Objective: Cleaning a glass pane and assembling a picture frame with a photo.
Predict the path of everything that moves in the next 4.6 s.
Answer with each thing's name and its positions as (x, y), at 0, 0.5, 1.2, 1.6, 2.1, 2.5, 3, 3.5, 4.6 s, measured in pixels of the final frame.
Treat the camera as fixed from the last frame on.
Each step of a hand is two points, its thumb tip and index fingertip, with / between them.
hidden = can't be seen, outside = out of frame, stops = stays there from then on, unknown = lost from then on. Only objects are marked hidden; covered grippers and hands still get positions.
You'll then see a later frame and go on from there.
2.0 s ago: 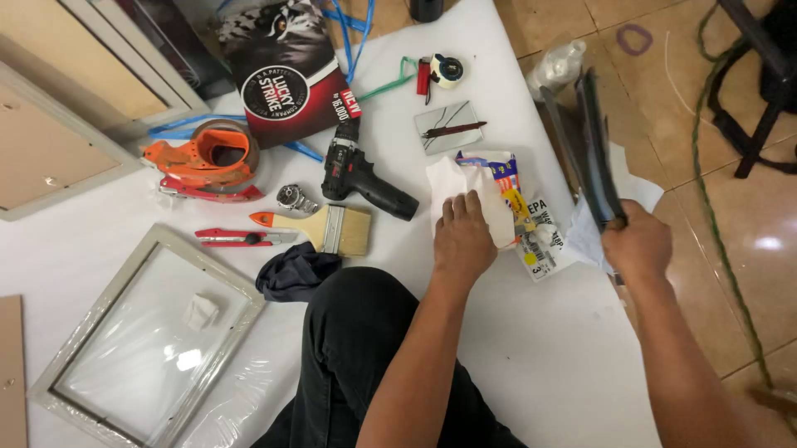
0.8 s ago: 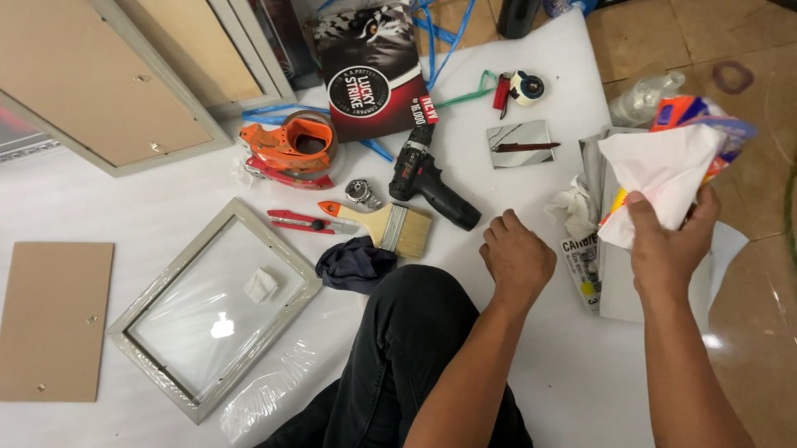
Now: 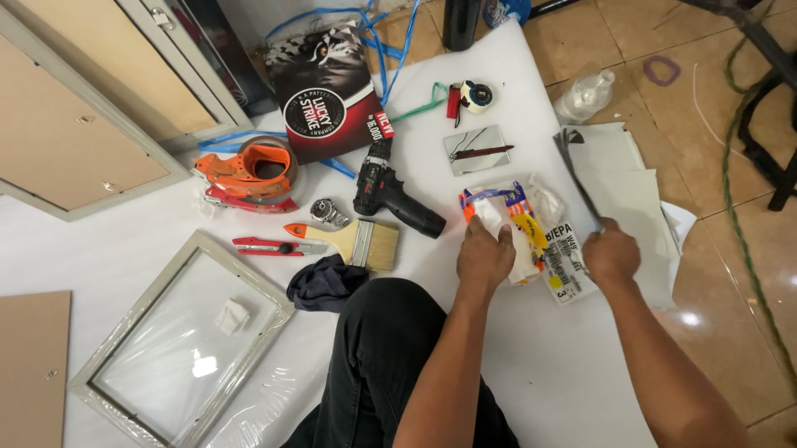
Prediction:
stack of grey cardboard sheets and prints: (615, 197) (696, 145) hidden hidden hidden hidden hidden hidden hidden
colourful plastic bag with white tissues: (504, 224) (507, 226) (453, 214) stops
small folded white tissue: (232, 316) (232, 316) (232, 316) (232, 316) (216, 306) (177, 370) (175, 334) (164, 417) (184, 279)
left hand: (507, 229)/(474, 223) (495, 232)/(471, 225) (311, 307)/(292, 274) outside/(69, 437) (100, 433)/outside (112, 429)/(79, 436) (95, 442)/(70, 446) outside outside/(73, 438)
right hand: (595, 232)/(598, 223) (701, 229)/(706, 209) (367, 229)/(370, 179) (173, 365)/(173, 334) (217, 321)/(213, 315) (194, 405)/(170, 380) (183, 381)/(172, 345) (160, 422)/(156, 423) (193, 287)/(194, 285)

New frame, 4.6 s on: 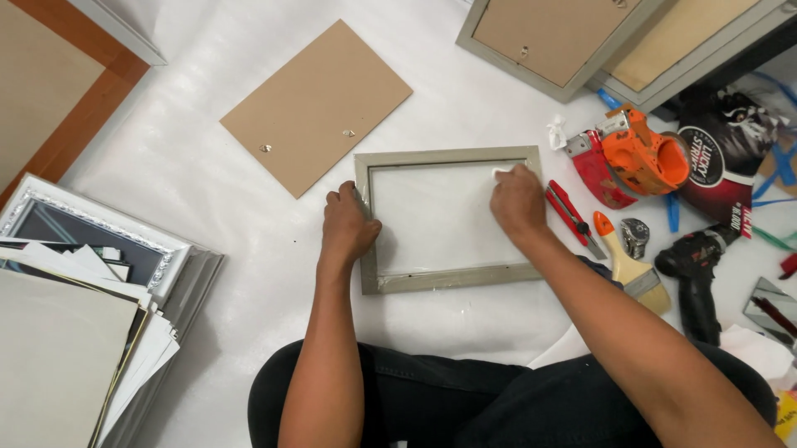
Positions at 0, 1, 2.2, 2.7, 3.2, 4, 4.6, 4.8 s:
small folded white tissue: (502, 174) (562, 210) (596, 210) (614, 207) stops
paintbrush with orange-tipped handle: (630, 268) (630, 268) (633, 244) (620, 179) (530, 202) (545, 153) (484, 217) (513, 168)
right hand: (502, 186)/(499, 184) (622, 235)/(619, 230) (603, 219)/(614, 211) (616, 127)/(607, 151) (534, 217)/(526, 192) (549, 171)/(545, 150) (493, 226)/(483, 210) (514, 182)/(513, 162)

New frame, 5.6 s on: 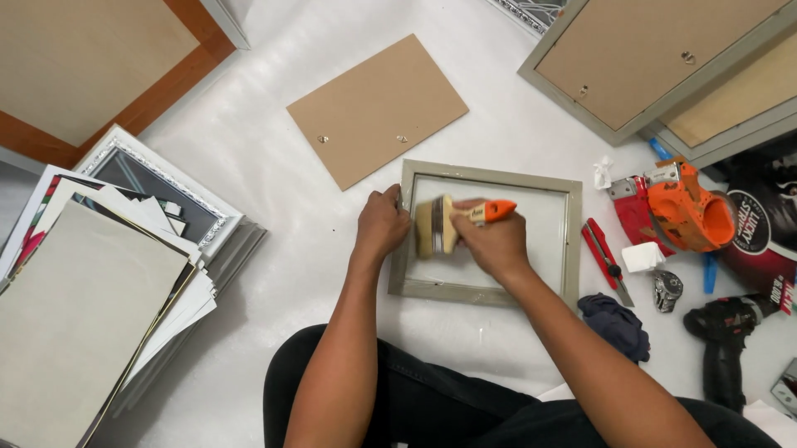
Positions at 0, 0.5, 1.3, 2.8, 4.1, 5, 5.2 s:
paintbrush with orange-tipped handle: (455, 219) (583, 199) (600, 207) (599, 189) (556, 210) (452, 221) (464, 187)
left hand: (399, 214)/(396, 190) (408, 223)/(395, 190) (531, 366)/(531, 298) (518, 368)/(534, 308) (514, 357)/(536, 308) (519, 346)/(541, 305) (523, 349)/(540, 303)
right hand: (456, 221)/(455, 208) (578, 205)/(584, 182) (593, 222)/(601, 198) (587, 200)/(591, 185) (551, 227)/(552, 212) (455, 220)/(450, 214) (470, 185)/(472, 179)

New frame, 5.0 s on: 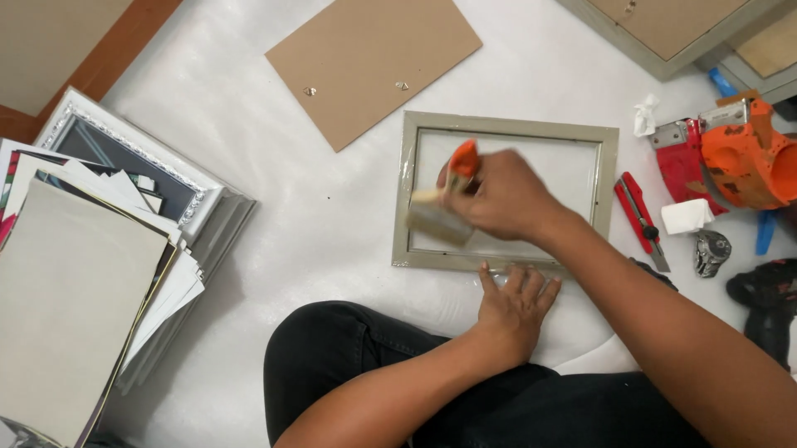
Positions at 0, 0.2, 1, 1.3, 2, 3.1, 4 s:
small folded white tissue: (686, 217) (686, 217) (686, 217) (686, 217) (686, 217) (553, 234) (554, 205)
paintbrush with orange-tipped handle: (445, 199) (464, 156) (617, 167) (566, 201) (672, 319) hidden (681, 319)
left hand: (528, 324)/(554, 281) (532, 327)/(554, 278) (530, 321)/(554, 277) (528, 345)/(556, 280) (539, 337)/(559, 273) (557, 233)/(557, 227) (441, 155)/(400, 125)
right hand: (454, 194)/(449, 185) (474, 150)/(476, 142) (631, 170)/(632, 163) (591, 204)/(587, 189) (651, 299)/(682, 288) (576, 246)/(577, 246) (562, 218)/(558, 219)

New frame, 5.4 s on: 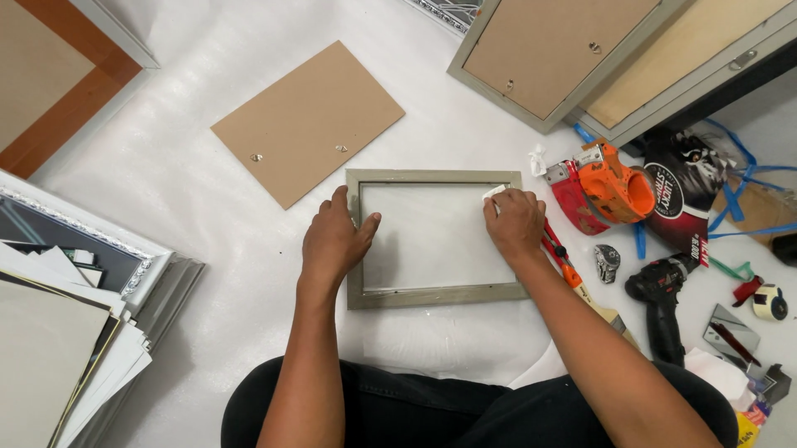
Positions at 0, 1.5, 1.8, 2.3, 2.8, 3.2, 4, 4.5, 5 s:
small folded white tissue: (493, 195) (405, 188) (366, 189) (504, 195) (370, 204) (474, 203) (409, 219) (471, 220) (425, 230)
left hand: (374, 216)/(341, 194) (361, 220)/(322, 180) (360, 220)/(323, 180) (360, 223)/(333, 181) (356, 232)/(341, 186) (355, 239)/(354, 213) (352, 230)/(351, 199) stops
right hand: (490, 200)/(493, 200) (406, 196)/(401, 189) (365, 206)/(360, 192) (510, 201)/(504, 198) (368, 214)/(365, 207) (479, 213)/(473, 202) (413, 230)/(407, 223) (475, 227)/(474, 225) (426, 240)/(420, 234)

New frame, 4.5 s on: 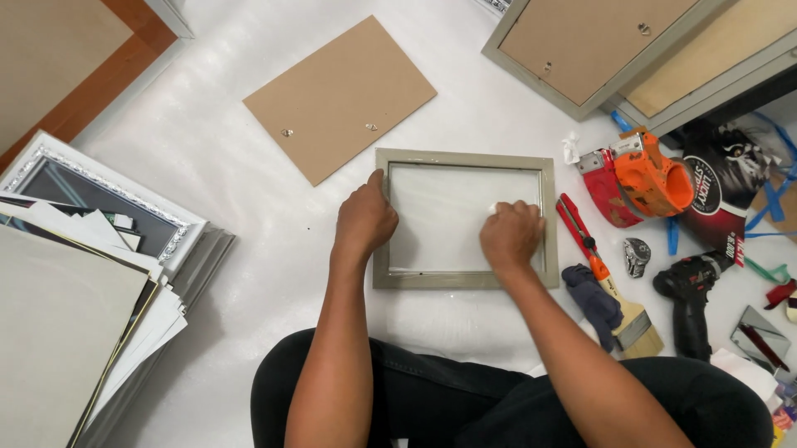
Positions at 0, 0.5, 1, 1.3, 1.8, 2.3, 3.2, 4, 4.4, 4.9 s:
small folded white tissue: (494, 209) (448, 217) (469, 226) (400, 238) (510, 241) (440, 246) (466, 239) (435, 216) (512, 193) (412, 210)
right hand: (499, 217)/(498, 215) (449, 228)/(444, 221) (474, 233)/(472, 234) (405, 244)/(402, 244) (518, 247)/(511, 247) (443, 257)/(441, 261) (472, 247)/(471, 249) (438, 224)/(439, 225) (518, 193)/(521, 197) (410, 208)/(408, 207)

